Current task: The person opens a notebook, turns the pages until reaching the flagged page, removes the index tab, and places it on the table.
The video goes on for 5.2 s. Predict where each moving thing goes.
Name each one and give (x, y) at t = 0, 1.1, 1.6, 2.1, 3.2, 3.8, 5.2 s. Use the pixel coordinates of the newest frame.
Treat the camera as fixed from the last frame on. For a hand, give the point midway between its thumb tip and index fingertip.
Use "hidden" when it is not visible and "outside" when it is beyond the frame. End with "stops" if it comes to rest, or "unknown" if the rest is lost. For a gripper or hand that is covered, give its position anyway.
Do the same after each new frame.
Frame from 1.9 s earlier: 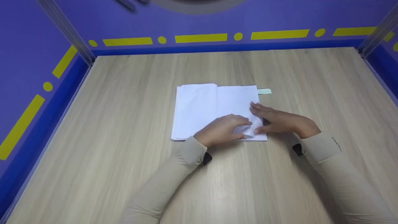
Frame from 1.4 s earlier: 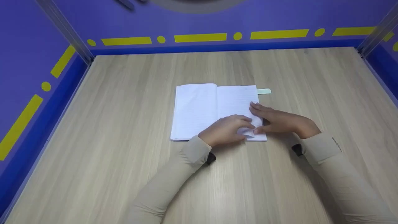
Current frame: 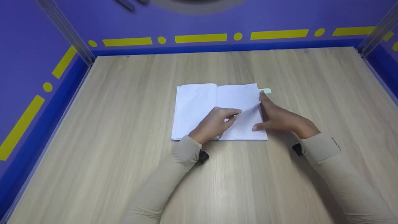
left hand: (240, 118) (215, 98) (205, 98) (193, 105) (195, 119) unknown

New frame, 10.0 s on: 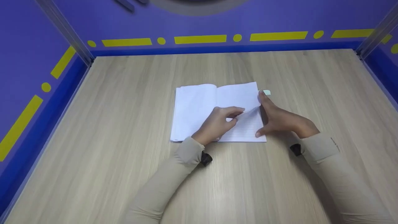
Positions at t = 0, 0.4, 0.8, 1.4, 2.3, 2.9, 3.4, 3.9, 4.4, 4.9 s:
left hand: (243, 117) (232, 106) (222, 98) (206, 96) (185, 109) (183, 116) (185, 121) (187, 121) (188, 125) (187, 125)

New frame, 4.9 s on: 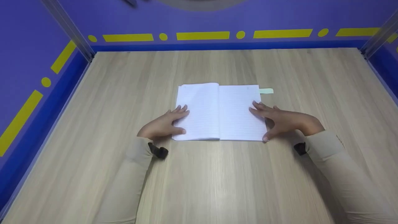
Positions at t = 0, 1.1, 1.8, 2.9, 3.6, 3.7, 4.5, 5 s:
left hand: (189, 123) (189, 122) (201, 117) (246, 128) (253, 132) (253, 132) (252, 131) (251, 127)

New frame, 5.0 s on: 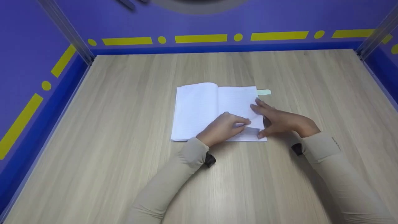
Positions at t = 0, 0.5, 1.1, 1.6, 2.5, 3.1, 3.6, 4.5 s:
left hand: (249, 128) (244, 120) (232, 107) (217, 99) (194, 100) (186, 108) (188, 113) (198, 124)

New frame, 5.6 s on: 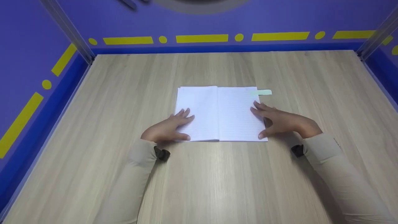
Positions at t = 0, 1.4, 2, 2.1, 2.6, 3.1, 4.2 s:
right hand: (257, 125) (261, 103) (266, 93) (264, 92) (262, 91) (260, 93) (261, 95)

